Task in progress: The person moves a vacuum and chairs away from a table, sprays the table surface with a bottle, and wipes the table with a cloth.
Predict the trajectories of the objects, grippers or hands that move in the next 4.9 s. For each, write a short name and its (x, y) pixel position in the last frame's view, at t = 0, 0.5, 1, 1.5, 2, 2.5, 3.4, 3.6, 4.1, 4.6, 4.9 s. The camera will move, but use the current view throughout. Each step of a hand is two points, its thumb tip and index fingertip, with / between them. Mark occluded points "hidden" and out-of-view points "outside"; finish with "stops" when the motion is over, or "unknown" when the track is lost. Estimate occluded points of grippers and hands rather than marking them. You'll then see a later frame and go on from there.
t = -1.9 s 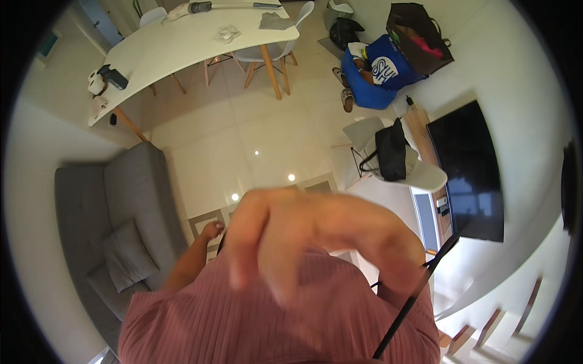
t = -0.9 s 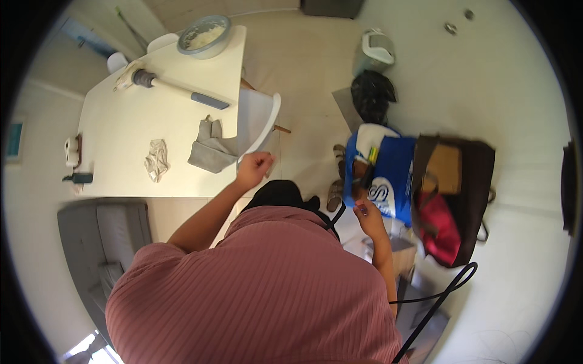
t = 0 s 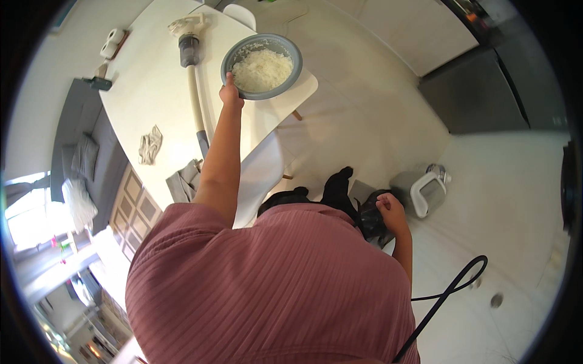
grey bowl of rice: (261, 67) (332, 26) outside outside outside outside outside outside (205, 51) (233, 95) (246, 131)
left hand: (229, 72)/(233, 77) (274, 32)/(282, 35) outside outside outside outside outside outside (218, 75)/(231, 88) (268, 107)/(274, 116) (280, 145)/(276, 153)
right hand: (378, 203)/(380, 199) (424, 107)/(423, 106) (427, 30)/(425, 29) (460, 1)/outside (484, 23)/(481, 23) (488, 26)/(488, 30) outside outside outside outside outside

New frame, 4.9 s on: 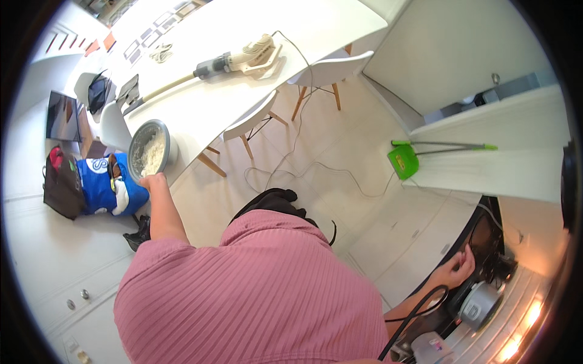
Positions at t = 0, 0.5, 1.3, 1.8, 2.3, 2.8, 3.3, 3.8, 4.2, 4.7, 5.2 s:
grey bowl of rice: (150, 151) (281, 83) (504, 300) (498, 307) (495, 303) hidden hidden hidden hidden hidden hidden
cream stick vacuum cleaner: (213, 67) (213, 67) (213, 67) (213, 67) (213, 67) (213, 67) (207, 68) (221, 176) (223, 267) (171, 241) (222, 286)
white chair with wooden legs: (251, 118) (251, 118) (251, 118) (251, 118) (251, 118) (251, 118) (251, 118) (251, 118) (241, 122) (248, 120) (256, 159)
left hand: (141, 177)/(144, 173) (230, 76)/(243, 71) (426, 357)/(446, 341) (421, 294)/(430, 282) (202, 67)/(210, 48) (152, 84)/(154, 80) (242, 68)/(237, 73) (270, 219)/(261, 219) (271, 276)/(257, 286) (201, 265)/(189, 267) (240, 329)/(226, 323)
right hand: (461, 253)/(469, 245) (394, 167)/(389, 156) (491, 322)/(489, 323) (497, 307)/(498, 313) (506, 306)/(506, 315) (525, 171)/(539, 178) (408, 28)/(408, 15) (295, 59)/(281, 55) (261, 122)/(243, 116) (260, 108)/(253, 111) (285, 176)/(273, 176)

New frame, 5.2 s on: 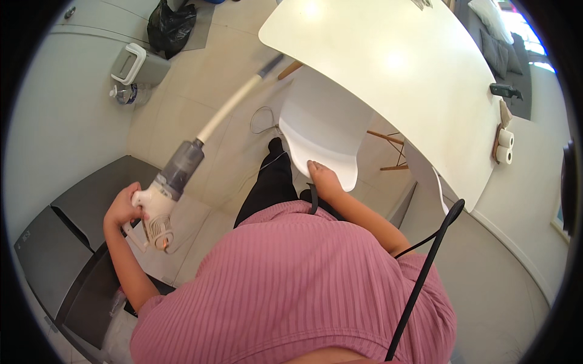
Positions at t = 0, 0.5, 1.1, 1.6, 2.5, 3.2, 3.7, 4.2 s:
cream stick vacuum cleaner: (177, 175) (265, 140) (314, 109) (320, 109) stops
white chair with wooden legs: (322, 132) (317, 151) (316, 155) (315, 154) (316, 157) (321, 150) stops
white chair with wooden legs: (426, 175) (426, 175) (426, 175) (426, 175) (426, 175) (433, 186) (442, 191) (442, 191)
left hand: (144, 218)/(139, 199) (208, 144)/(221, 122) (282, 104)/(294, 91) (308, 93)/(306, 85) (294, 83)/(287, 75) (251, 116)/(243, 104) (387, 127)/(394, 117) (417, 34)/(424, 30)
right hand: (317, 175)/(312, 162) (304, 190)/(302, 175) (304, 191)/(301, 177) (309, 194)/(303, 175) (302, 200)/(300, 177) (451, 207)/(459, 199) (471, 192)/(478, 183) (502, 112)/(514, 119)

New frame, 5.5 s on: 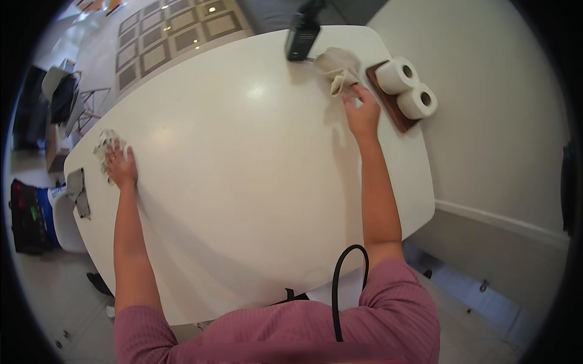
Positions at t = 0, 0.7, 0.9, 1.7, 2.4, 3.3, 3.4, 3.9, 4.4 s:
beige cloth: (338, 69) (456, 246) (422, 316) hidden hidden hidden hidden hidden hidden
white wiping cloth: (110, 150) (116, 162) (131, 173) (198, 212) (205, 215) (206, 211) (205, 210) (204, 203) (228, 199)
dark green spray bottle: (303, 35) (303, 35) (303, 35) (303, 35) (307, 34) (386, 262) (393, 265) (415, 240) (428, 187)
left hand: (129, 149)/(116, 139) (127, 160)/(121, 155) (165, 180)/(160, 173) (212, 211)/(190, 194) (229, 214)/(205, 194) (222, 208)/(205, 188) (220, 209)/(204, 189) (218, 204)/(202, 183) (235, 198)/(218, 177)
right hand: (345, 98)/(355, 85) (463, 273)/(472, 271) (430, 334)/(430, 330) (419, 334)/(424, 329) (288, 14)/(336, 3) (379, 246)/(376, 240) (389, 243)/(387, 236) (424, 216)/(431, 198) (427, 187)/(447, 190)

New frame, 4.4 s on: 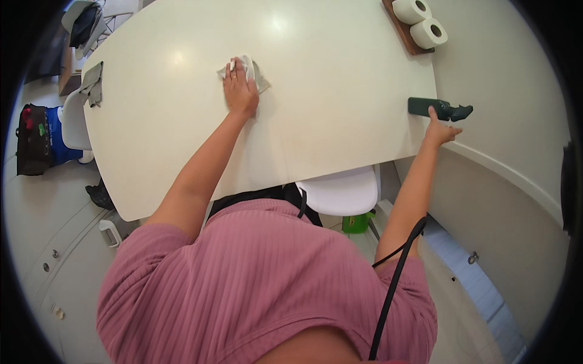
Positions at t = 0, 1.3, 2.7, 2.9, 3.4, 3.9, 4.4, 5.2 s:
white wiping cloth: (244, 76) (380, 82) (313, 138) (286, 150) (266, 139) (402, 141) (411, 130) (426, 92)
dark green spray bottle: (437, 109) (440, 111) (440, 111) (440, 111) (440, 111) (440, 111) (442, 100) (254, 89)
left hand: (251, 78)/(238, 59) (176, 180)/(158, 175) (180, 175)/(162, 176) (186, 172)/(169, 176) (186, 169)/(169, 172) (324, 101)/(323, 83) (435, 106)/(436, 90) (261, 95)/(236, 85)
right hand: (437, 112)/(456, 122) (378, 76)/(383, 62) (302, 144)/(304, 122) (283, 159)/(270, 143) (255, 153)/(246, 134) (391, 131)/(409, 127) (396, 125)/(409, 112) (416, 80)/(432, 77)

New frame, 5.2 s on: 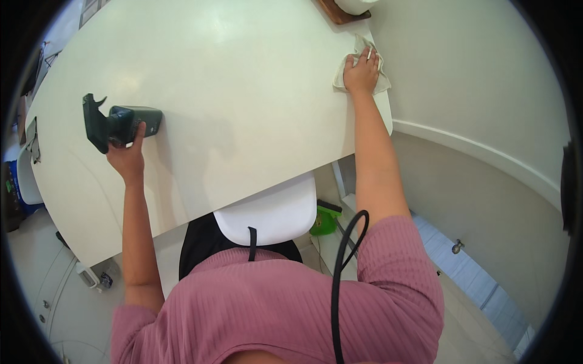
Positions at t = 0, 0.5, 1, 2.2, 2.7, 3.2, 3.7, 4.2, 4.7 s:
white wiping cloth: (363, 67) (349, 57) (362, 76) (305, 44) (344, 6) outside (295, 12) (328, 7) outside
dark green spray bottle: (126, 123) (120, 116) (120, 116) (120, 116) (120, 116) (120, 116) (115, 110) (69, 126) (73, 136)
wooden tray with two paper rolls: (348, 8) (348, 8) (327, 23) (378, 70) stops
left hand: (141, 124)/(119, 121) (189, 151)/(159, 143) outside/(307, 1) (354, 87)/(341, 65) (121, 207)/(122, 201) (151, 187)/(129, 168) (162, 132)/(140, 112) (102, 128)/(92, 136) (107, 137)/(97, 144)
right hand: (346, 55)/(367, 47) (332, 48)/(339, 34) (345, 58)/(363, 49) (286, 36)/(316, 25) outside outside (278, 11)/outside outside (165, 8)/outside

